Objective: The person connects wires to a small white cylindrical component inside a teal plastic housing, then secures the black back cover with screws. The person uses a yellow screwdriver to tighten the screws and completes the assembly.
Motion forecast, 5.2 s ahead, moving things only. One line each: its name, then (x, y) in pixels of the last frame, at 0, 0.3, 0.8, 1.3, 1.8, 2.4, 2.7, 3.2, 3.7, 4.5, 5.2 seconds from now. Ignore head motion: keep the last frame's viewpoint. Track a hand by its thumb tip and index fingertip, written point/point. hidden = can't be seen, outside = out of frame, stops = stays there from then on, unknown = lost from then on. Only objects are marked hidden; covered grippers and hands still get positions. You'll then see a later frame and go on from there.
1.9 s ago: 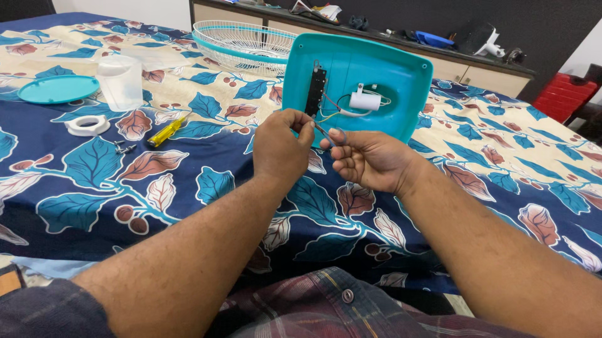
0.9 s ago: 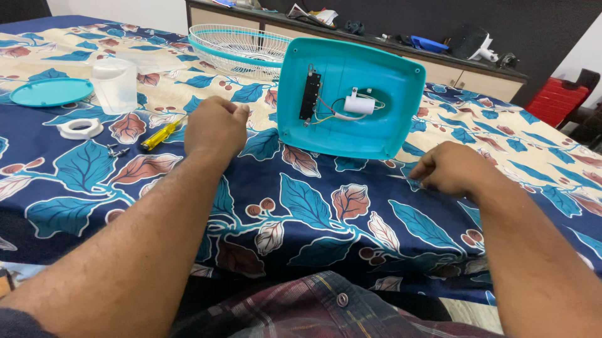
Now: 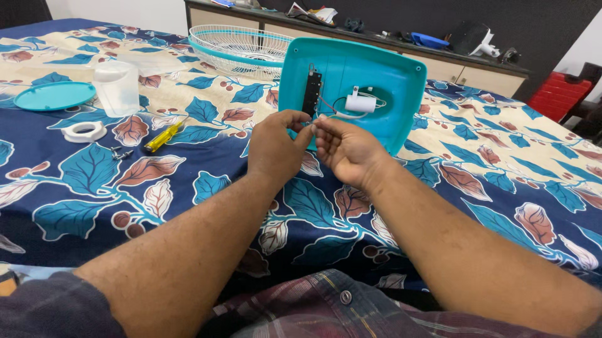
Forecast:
thin electrical wire: (317, 119) (316, 121) (316, 122) (316, 121) (316, 123) (318, 122) (315, 120) (320, 100) (320, 100) (320, 100) (320, 86)
left hand: (312, 129)/(305, 121) (312, 127)/(307, 123) (311, 128)/(309, 127) (312, 127)/(308, 127) (314, 128)/(307, 127) (311, 124)/(307, 128) (314, 124)/(308, 123) (307, 126)/(276, 100) stops
right hand: (324, 118)/(319, 126) (322, 121)/(318, 132) (322, 124)/(320, 133) (321, 124)/(315, 129) (323, 124)/(317, 130) (324, 132)/(325, 119) (321, 124)/(321, 118) (324, 93)/(327, 92) (322, 90)/(322, 95) (324, 89)/(323, 94) (321, 89)/(326, 78)

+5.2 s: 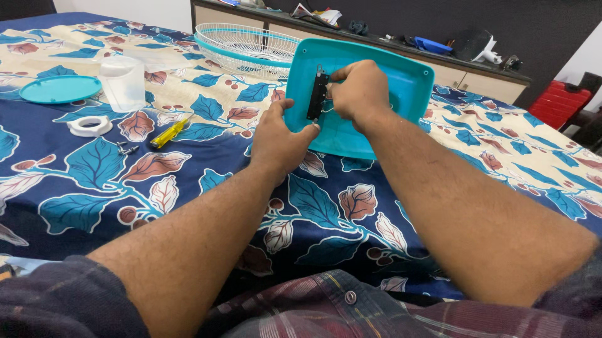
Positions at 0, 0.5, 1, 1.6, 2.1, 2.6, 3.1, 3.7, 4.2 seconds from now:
left hand: (314, 129)/(287, 102) (313, 129)/(286, 102) (313, 129)/(286, 102) (313, 128)/(287, 103) (312, 128)/(286, 102) (312, 129)/(286, 102) (306, 128)/(281, 103) (328, 155)/(324, 148) (336, 178)/(328, 173)
right hand: (329, 89)/(334, 78) (331, 90)/(332, 85) (331, 87)/(334, 88) (334, 85)/(335, 87) (330, 92)/(339, 87) (337, 88)/(336, 81) (414, 125)/(422, 113) (413, 187)/(419, 187) (432, 205)/(435, 198)

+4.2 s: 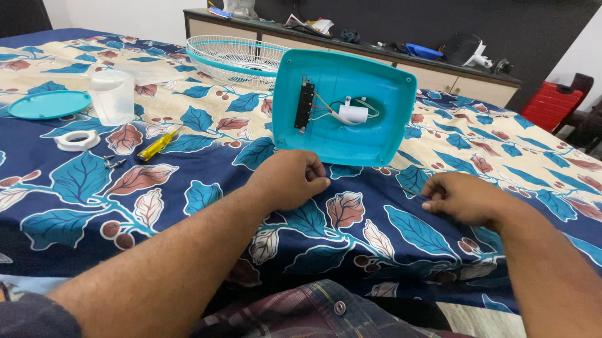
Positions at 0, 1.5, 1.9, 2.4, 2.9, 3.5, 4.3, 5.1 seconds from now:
black vented back cover: hidden outside outside outside outside outside (341, 88) (330, 116)
left hand: (325, 185)/(318, 180) (89, 147)/(85, 144) outside outside outside outside (264, 106)/(206, 73) (270, 133)/(265, 133)
right hand: (421, 208)/(424, 201) (191, 174)/(199, 155) (188, 172)/(197, 163) (188, 174)/(197, 164) (189, 172)/(198, 163) (198, 162)/(204, 112) (382, 129)/(378, 108) (373, 146)/(418, 100)

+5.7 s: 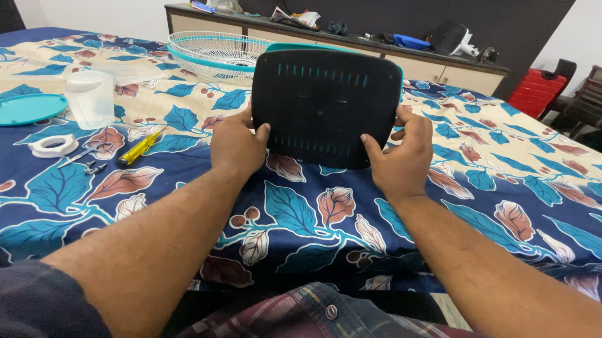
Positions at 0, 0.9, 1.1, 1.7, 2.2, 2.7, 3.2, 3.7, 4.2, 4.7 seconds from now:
black vented back cover: (324, 108) (324, 108) (323, 110) (325, 109) (326, 111) (327, 110) (327, 107) (326, 104) (331, 85) (317, 117)
left hand: (267, 128)/(261, 114) (271, 104)/(260, 101) (267, 105)/(258, 111) (270, 104)/(259, 112) (266, 106)/(243, 92) (268, 105)/(263, 106) (268, 98)/(241, 74) (261, 97)/(267, 75) (259, 107)/(276, 104) (251, 125)/(260, 114)
right hand: (365, 139)/(397, 110) (370, 137)/(404, 109) (369, 141)/(405, 106) (373, 138)/(399, 107) (354, 144)/(416, 94) (352, 144)/(411, 104) (351, 142)/(402, 100) (374, 136)/(380, 112) (341, 149)/(346, 128) (375, 141)/(379, 122)

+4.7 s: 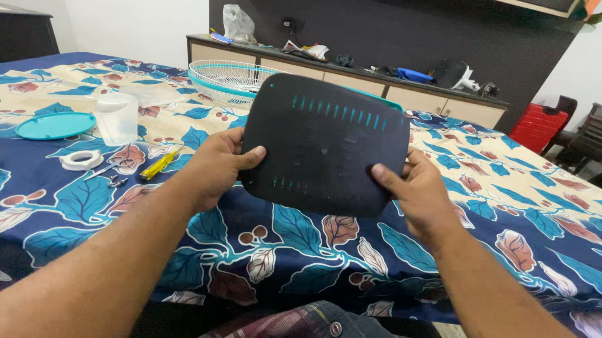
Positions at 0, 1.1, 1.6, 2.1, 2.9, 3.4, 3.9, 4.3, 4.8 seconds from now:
black vented back cover: (325, 146) (326, 144) (325, 145) (326, 145) (338, 142) (332, 137) stops
left hand: (264, 150)/(272, 141) (278, 158)/(249, 147) (277, 156)/(261, 151) (278, 154)/(259, 155) (293, 99)/(299, 114) (298, 94)/(291, 115) (290, 162)/(285, 148) (284, 162)/(279, 149) (286, 174)/(280, 146)
right hand: (377, 168)/(381, 151) (374, 173)/(398, 164) (379, 167)/(369, 160) (378, 165)/(367, 166) (391, 120)/(378, 116) (383, 114)/(380, 129) (361, 152)/(364, 144) (349, 161)/(358, 149) (346, 180)/(353, 152)

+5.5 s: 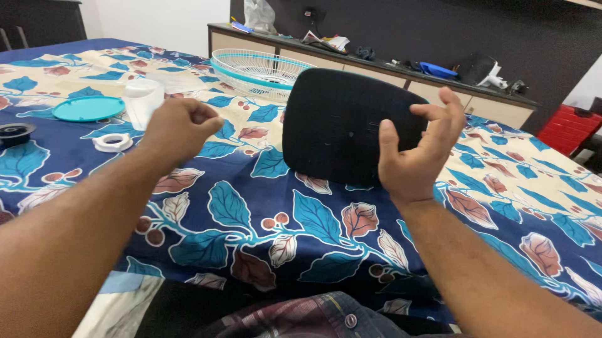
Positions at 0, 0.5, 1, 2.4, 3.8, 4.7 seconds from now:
left hand: (218, 123)/(212, 120) (124, 156)/(122, 144) (128, 168)/(124, 161) (137, 168)/(139, 161) (192, 119)/(193, 113) (289, 167)/(285, 162)
right hand: (388, 126)/(413, 112) (194, 169)/(197, 157) (153, 168)/(144, 156) (169, 147)/(179, 149) (410, 146)/(417, 148) (413, 160)/(417, 160)

